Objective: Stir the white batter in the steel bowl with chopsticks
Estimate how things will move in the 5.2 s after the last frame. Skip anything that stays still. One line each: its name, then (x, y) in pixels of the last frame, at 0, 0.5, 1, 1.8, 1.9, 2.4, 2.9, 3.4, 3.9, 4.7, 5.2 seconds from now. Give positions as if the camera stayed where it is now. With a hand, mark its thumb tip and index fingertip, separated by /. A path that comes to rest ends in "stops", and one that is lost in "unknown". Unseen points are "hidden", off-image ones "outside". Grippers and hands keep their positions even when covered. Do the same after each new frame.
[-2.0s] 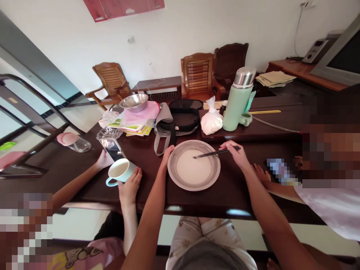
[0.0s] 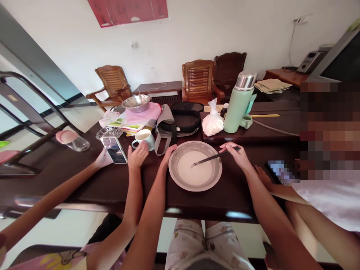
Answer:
pair of black chopsticks: (216, 156) (221, 158) (216, 153) (218, 158) (214, 158) (221, 155) (215, 160) (222, 155) (216, 158) (219, 152) (223, 159)
left hand: (130, 146)/(141, 142) (177, 142)/(174, 148) unknown

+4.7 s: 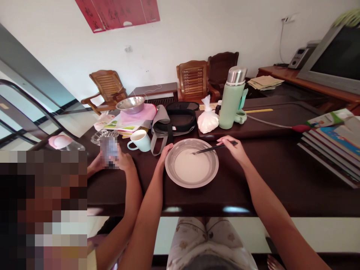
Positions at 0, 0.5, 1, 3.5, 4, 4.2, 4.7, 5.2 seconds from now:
pair of black chopsticks: (215, 148) (219, 155) (207, 156) (210, 155) (215, 150) (211, 155) stops
left hand: (174, 145)/(170, 150) (174, 145)/(170, 150) (127, 144)/(130, 148) (171, 143)/(168, 150) (158, 141)/(164, 142) (120, 150)/(115, 146) (124, 169)/(117, 169) (117, 169)/(103, 163)

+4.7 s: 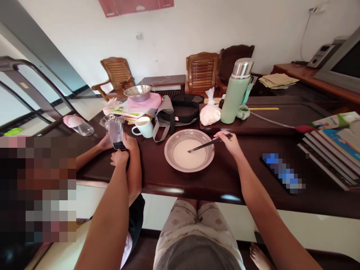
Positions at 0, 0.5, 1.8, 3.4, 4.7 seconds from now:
left hand: (127, 151)/(121, 150) (120, 150)/(108, 143) unknown

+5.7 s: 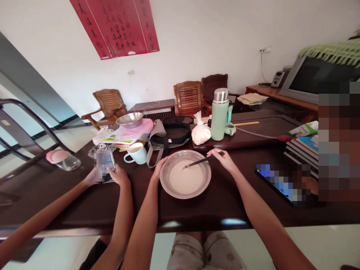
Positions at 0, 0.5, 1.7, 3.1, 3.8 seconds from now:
left hand: (121, 160)/(132, 152) (124, 159)/(132, 152) (124, 159)/(134, 158) (170, 154)/(174, 154) (169, 157)/(173, 157)

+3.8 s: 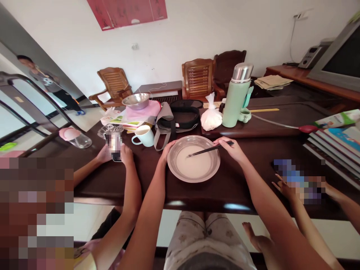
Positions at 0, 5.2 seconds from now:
left hand: (176, 141)/(180, 141) (144, 136)/(146, 140)

